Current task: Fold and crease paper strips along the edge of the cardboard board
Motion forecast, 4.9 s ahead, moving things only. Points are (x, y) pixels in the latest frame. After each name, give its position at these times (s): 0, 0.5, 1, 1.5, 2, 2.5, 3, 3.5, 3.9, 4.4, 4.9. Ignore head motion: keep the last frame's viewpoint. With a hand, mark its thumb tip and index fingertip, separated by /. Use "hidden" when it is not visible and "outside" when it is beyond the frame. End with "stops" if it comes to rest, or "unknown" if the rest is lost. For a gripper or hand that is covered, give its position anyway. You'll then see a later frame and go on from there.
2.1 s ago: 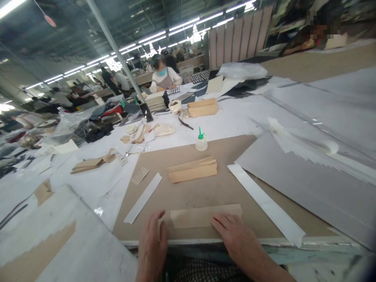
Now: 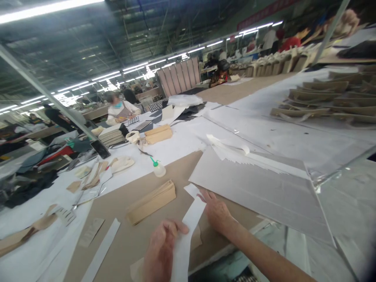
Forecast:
white paper strip: (183, 239) outside outside (165, 258) (168, 255) stops
left hand: (168, 227)/(176, 239) outside/(171, 279) outside (148, 265)/(146, 255) (151, 263)/(149, 254) (151, 262)/(150, 254) (133, 270)/(134, 259) (133, 271)/(135, 258) (135, 270)/(136, 259) (143, 281)/(152, 272) outside/(151, 269)
right hand: (207, 205)/(196, 199) outside (193, 275)/(194, 274) (191, 238)/(194, 240) (192, 235)/(198, 236) (193, 235)/(198, 237) (190, 233)/(199, 235) (189, 234)/(198, 235) (191, 233)/(197, 234) (190, 234)/(187, 240) (199, 225)/(195, 233)

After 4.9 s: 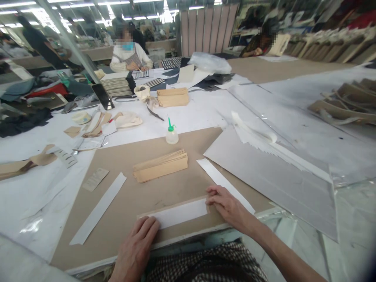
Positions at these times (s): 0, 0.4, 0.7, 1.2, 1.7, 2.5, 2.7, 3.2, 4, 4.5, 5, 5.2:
left hand: (145, 235)/(160, 223) (151, 244)/(161, 227) (151, 241)/(162, 227) (157, 234)/(162, 226) (198, 217)/(202, 214) (198, 219)/(204, 209) (198, 219)/(204, 208) (202, 226)/(206, 214) (201, 226)/(206, 218) (197, 220)/(205, 216) (196, 213)/(203, 208) (196, 213)/(202, 209)
right hand: (216, 199)/(208, 205) (168, 275)/(166, 231) (183, 260)/(180, 218) (217, 225)/(216, 205) (213, 215)/(208, 201) (219, 215)/(208, 209) (218, 214)/(206, 207) (215, 215)/(205, 209) (218, 213)/(206, 212) (225, 210)/(213, 211) (220, 215)/(205, 209) (218, 213)/(205, 208)

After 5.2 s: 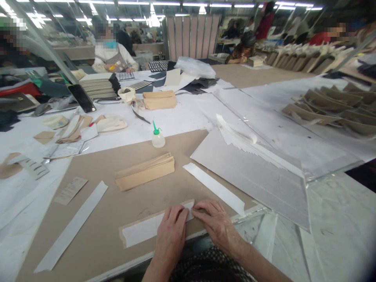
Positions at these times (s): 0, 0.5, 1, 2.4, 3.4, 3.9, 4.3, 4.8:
left hand: (183, 218)/(189, 213) (183, 218)/(189, 213) (182, 217)/(190, 207) (182, 216)/(189, 205) (183, 217)/(189, 210) (182, 217)/(189, 208) (182, 217)/(189, 210) (168, 218)/(174, 211)
right hand: (204, 216)/(190, 212) (201, 229)/(191, 213) (207, 217)/(192, 207) (203, 206)/(191, 200) (205, 211)/(193, 206) (201, 214)/(190, 209) stops

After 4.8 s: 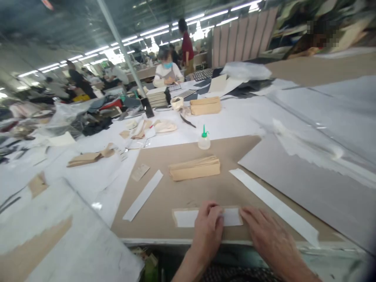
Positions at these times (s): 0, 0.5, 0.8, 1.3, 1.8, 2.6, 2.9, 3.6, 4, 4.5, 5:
left hand: (216, 216)/(222, 212) (177, 216)/(176, 218) (176, 216)/(172, 203) (170, 219)/(168, 201) (171, 224)/(175, 222) (168, 230)/(177, 221) (169, 231)/(178, 222) (170, 227)/(176, 227) (169, 230)/(178, 223) (163, 229)/(174, 220) (165, 228)/(176, 218)
right hand: (253, 222)/(240, 213) (213, 223)/(205, 217) (189, 232)/(185, 228) (190, 232)/(181, 227) (189, 230)/(176, 223) stops

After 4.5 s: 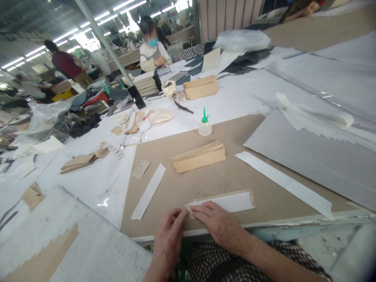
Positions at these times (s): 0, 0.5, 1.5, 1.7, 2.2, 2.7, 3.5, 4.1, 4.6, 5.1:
left hand: (177, 224)/(187, 214) (177, 222)/(188, 211) (183, 207)/(185, 206) (184, 208)/(187, 206) (181, 209)/(184, 208) (184, 216)/(190, 210) (183, 215)/(182, 213) (191, 215)/(189, 209) (185, 212)/(184, 212) (183, 210)/(186, 213)
right hand: (205, 221)/(191, 215) (204, 220)/(191, 215) (198, 219)/(188, 209) (198, 219)/(188, 209) (198, 219)/(187, 208) (198, 219)/(188, 208) (199, 215)/(195, 213) (198, 214)/(197, 208) (200, 213)/(193, 209) (197, 208)/(194, 211)

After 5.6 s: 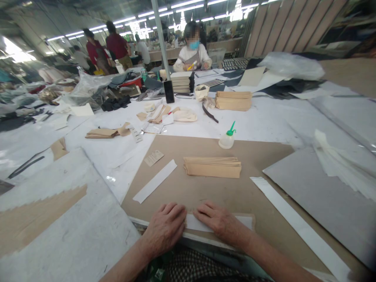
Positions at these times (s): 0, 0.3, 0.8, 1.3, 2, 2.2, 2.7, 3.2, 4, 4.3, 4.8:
tan paper strip: (216, 222) (217, 224) (218, 226) (219, 225) (224, 224) (226, 224) (228, 226) (229, 227) (228, 229) (231, 229) (232, 231)
white paper strip: (216, 223) (217, 225) (218, 227) (219, 226) (224, 226) (226, 226) (228, 228) (229, 229) (228, 230) (231, 230) (232, 232)
left hand: (184, 224)/(188, 216) (188, 216)/(188, 217) (189, 224)/(196, 215) (180, 218)/(180, 205) (218, 223)/(221, 215) (222, 223)/(226, 216) (222, 230)/(229, 221) (227, 231)/(231, 226) (241, 230)/(252, 225) (252, 226)/(256, 224) (262, 225)/(263, 223)
right hand: (200, 222)/(194, 216) (211, 220)/(204, 216) (218, 222)/(213, 219) (219, 223)/(213, 219) (221, 221)/(218, 218) (235, 222)/(232, 218) (246, 222)/(241, 223) (248, 226)/(242, 222) (257, 227)/(255, 225) (262, 229)/(256, 223) (270, 245)/(263, 230)

